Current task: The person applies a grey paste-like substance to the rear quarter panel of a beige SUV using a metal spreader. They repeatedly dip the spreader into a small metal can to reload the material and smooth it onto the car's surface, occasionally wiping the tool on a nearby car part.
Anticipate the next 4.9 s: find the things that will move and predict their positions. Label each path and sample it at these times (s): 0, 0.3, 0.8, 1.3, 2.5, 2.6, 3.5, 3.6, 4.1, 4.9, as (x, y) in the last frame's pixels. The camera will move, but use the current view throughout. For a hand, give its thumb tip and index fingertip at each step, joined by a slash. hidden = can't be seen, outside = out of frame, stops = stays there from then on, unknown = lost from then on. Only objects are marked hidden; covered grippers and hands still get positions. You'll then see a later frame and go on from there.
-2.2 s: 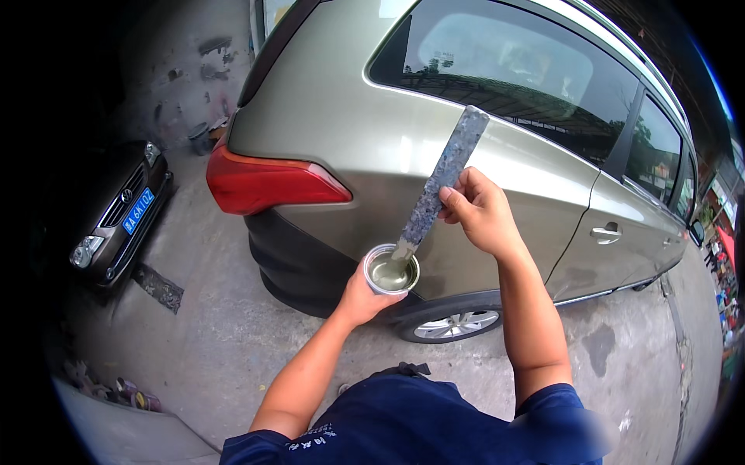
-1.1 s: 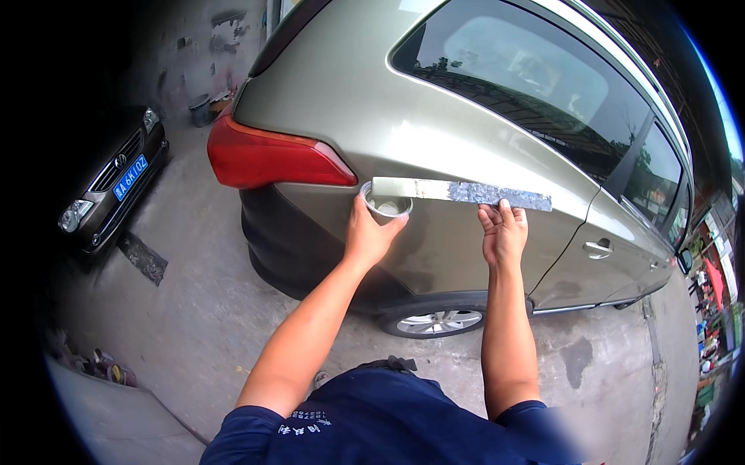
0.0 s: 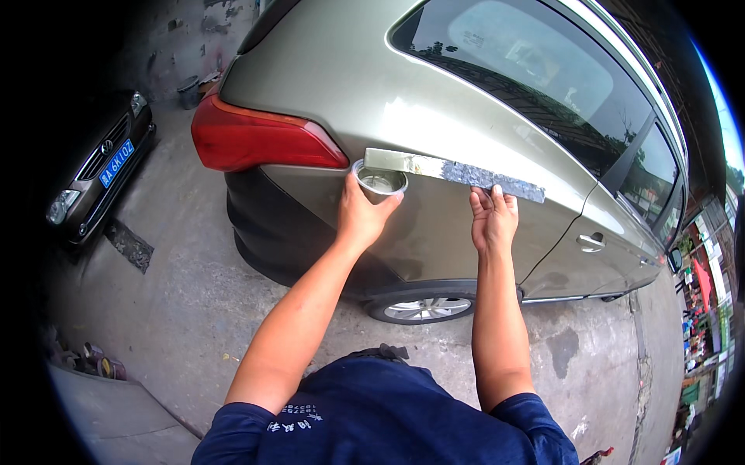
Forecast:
clear plastic cup of paint: (380, 183) (379, 184) (378, 189) hidden (354, 178) (355, 178) (380, 204) (381, 208) (349, 195) (351, 185)
paint-crusted metal mixing stick: (456, 173) (457, 172) (464, 174) (496, 171) (437, 168) (437, 168) (461, 148) (454, 153) (470, 156) (451, 163)
left hand: (398, 194)/(363, 167) (395, 196)/(361, 170) (396, 201)/(362, 176) (393, 210)/(363, 181) (371, 189)/(338, 165) (370, 189)/(338, 166) (398, 218)/(367, 192) (398, 223)/(367, 196) (373, 204)/(333, 188) (377, 191)/(333, 183)
right hand: (497, 185)/(496, 189) (500, 185)/(498, 188) (509, 184)/(507, 184) (508, 174)/(507, 174) (482, 181)/(481, 184) (481, 182)/(481, 184) (464, 154)/(468, 156) (454, 159)/(460, 160) (486, 152)/(481, 155) (476, 168)/(474, 164)

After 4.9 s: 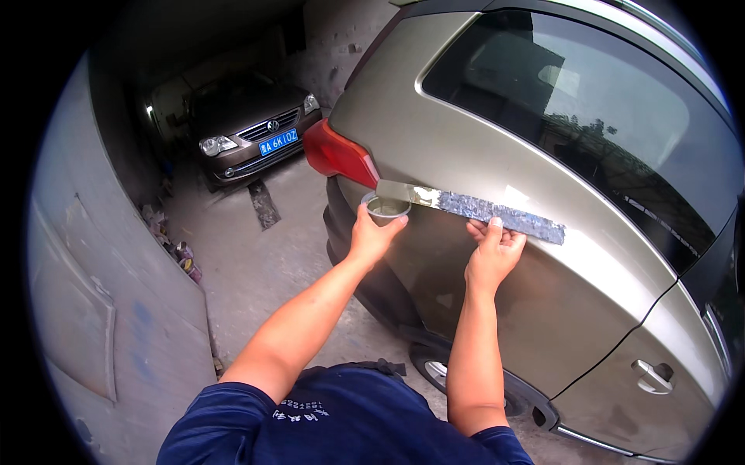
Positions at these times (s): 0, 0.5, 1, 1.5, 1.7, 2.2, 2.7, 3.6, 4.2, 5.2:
clear plastic cup of paint: (385, 208) (386, 214) (384, 258) (360, 337) (370, 366) (386, 420) (396, 440) (391, 457) (376, 449) (352, 401)
paint-crusted metal mixing stick: (470, 208) (471, 210) (439, 221) (412, 271) (421, 295) (418, 362) (418, 427) (412, 451) (409, 429) (411, 366)
tinter can with grey pouring lid: hidden hidden hidden (364, 464) (364, 464) (364, 464) (364, 464) outside outside (208, 426)
left hand: (403, 219)/(375, 203) (402, 224)/(376, 206) (391, 278)/(379, 241) (348, 350)/(377, 329) (352, 377)/(389, 358) (375, 436)/(404, 417) (381, 448)/(414, 433) (376, 461)/(408, 454) (358, 451)/(397, 453) (332, 406)/(361, 402)
right hand: (497, 219)/(503, 217) (501, 219)/(507, 218) (431, 229)/(439, 227) (390, 278)/(408, 272) (442, 397)/(449, 395) outside (324, 455)/(320, 452) outside outside/(266, 464) outside

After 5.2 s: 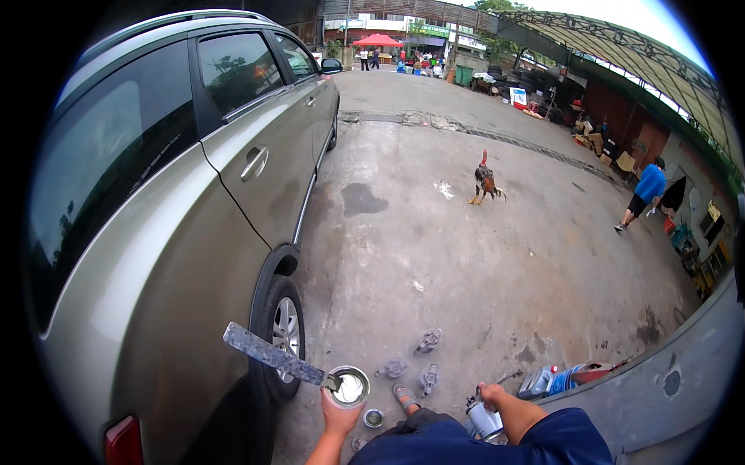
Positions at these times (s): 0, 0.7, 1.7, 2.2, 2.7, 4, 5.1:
clear plastic cup of paint: (346, 387) (362, 376) (388, 374) (389, 372) (388, 371) (400, 363) (384, 320)
paint-crusted metal mixing stick: (283, 359) (297, 335) (333, 289) (330, 284) (330, 286) (344, 293) (358, 298)
tinter can with grey pouring lid: (484, 418) (473, 328) (448, 319) (443, 322) (426, 333) (419, 326) (479, 346)
left hand: (365, 398)/(340, 380) (380, 387)/(355, 370) (400, 392)/(364, 358) (402, 390)/(363, 358) (403, 388)/(364, 356) (414, 377)/(389, 350) (397, 329)/(375, 311)
right hand: (479, 381)/(483, 401) (490, 323)/(511, 303) (446, 337)/(459, 285) (455, 328)/(456, 285) (429, 375)/(455, 281) (457, 312)/(479, 277) (488, 353)/(482, 355)

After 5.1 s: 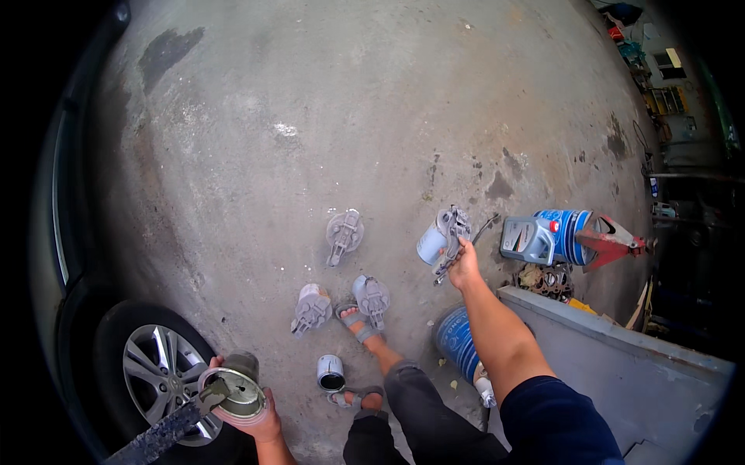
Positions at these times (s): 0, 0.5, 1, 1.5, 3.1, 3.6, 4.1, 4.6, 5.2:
clear plastic cup of paint: (234, 389) (239, 395) outside outside hidden hidden hidden hidden hidden
paint-crusted metal mixing stick: (163, 434) (178, 438) hidden hidden hidden hidden hidden hidden hidden
tinter can with grey pouring lid: (443, 241) (412, 253) stops
left hand: (269, 391)/(204, 374) (270, 394)/(207, 386) outside unknown
right hand: (460, 237)/(448, 238) (419, 280)/(421, 279) outside unknown

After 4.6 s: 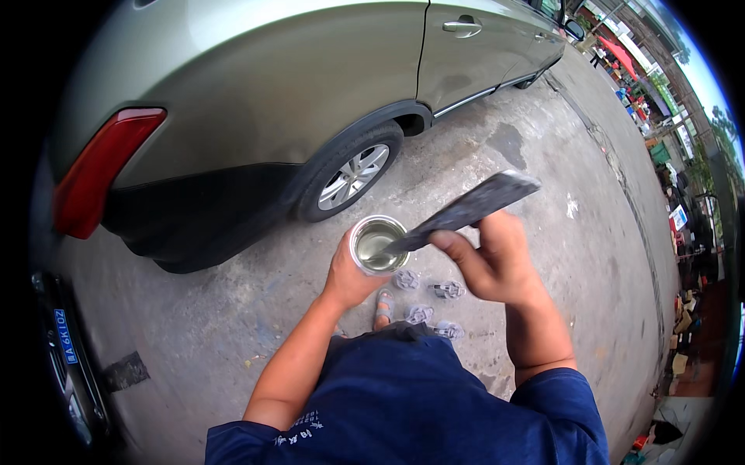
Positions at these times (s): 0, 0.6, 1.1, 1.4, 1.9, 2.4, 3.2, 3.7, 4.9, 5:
clear plastic cup of paint: (380, 245) (387, 247) (389, 251) (390, 255) (384, 260) (388, 261) (386, 259) (383, 252) (408, 243) (395, 251)
paint-crusted metal mixing stick: (459, 215) (454, 220) (444, 180) (443, 184) (476, 213) (433, 237) (462, 194) (448, 237) (485, 177) (465, 228)
left hand: (394, 267)/(374, 223) (397, 274)/(381, 227) (392, 276)/(383, 228) (392, 283)/(386, 234) (390, 288)/(387, 240) (390, 290)/(388, 240) (389, 287)/(386, 237) (390, 278)/(379, 229) (418, 265)/(415, 221) (424, 270)/(422, 225)
right hand: (444, 222)/(449, 198) (442, 213)/(444, 197) (435, 202)/(436, 183) (433, 213)/(434, 196) (469, 216)/(470, 203) (431, 240)/(432, 229) (449, 212)/(453, 201) (440, 234)/(447, 225) (479, 222)/(498, 218) (483, 248)/(500, 239)

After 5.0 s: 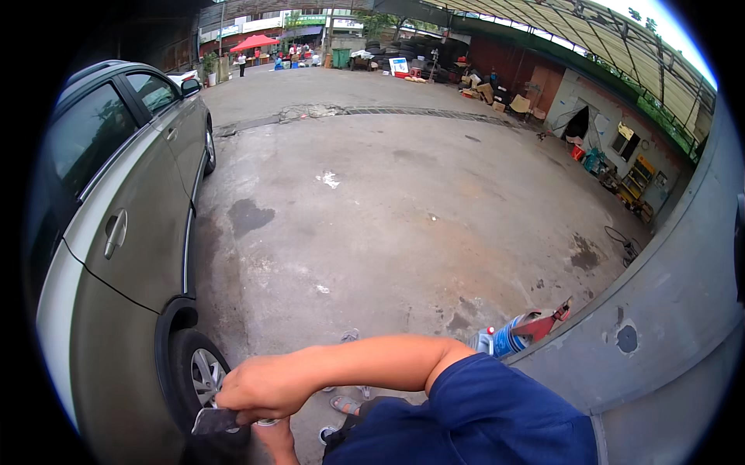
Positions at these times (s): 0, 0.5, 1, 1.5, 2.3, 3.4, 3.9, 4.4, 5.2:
clear plastic cup of paint: (267, 420) (264, 409) (251, 444) outside (157, 458) (128, 461) outside (117, 464) hidden
paint-crusted metal mixing stick: (221, 420) (194, 364) outside (140, 464) hidden (72, 386) (76, 392) stops
left hand: (291, 403)/(252, 387) (290, 410)/(251, 395) (270, 437)/(230, 424) outside (165, 446)/outside (132, 448)/outside unknown
right hand: (243, 407)/(242, 388) (204, 382)/(210, 362) (206, 460)/(197, 444) outside unknown

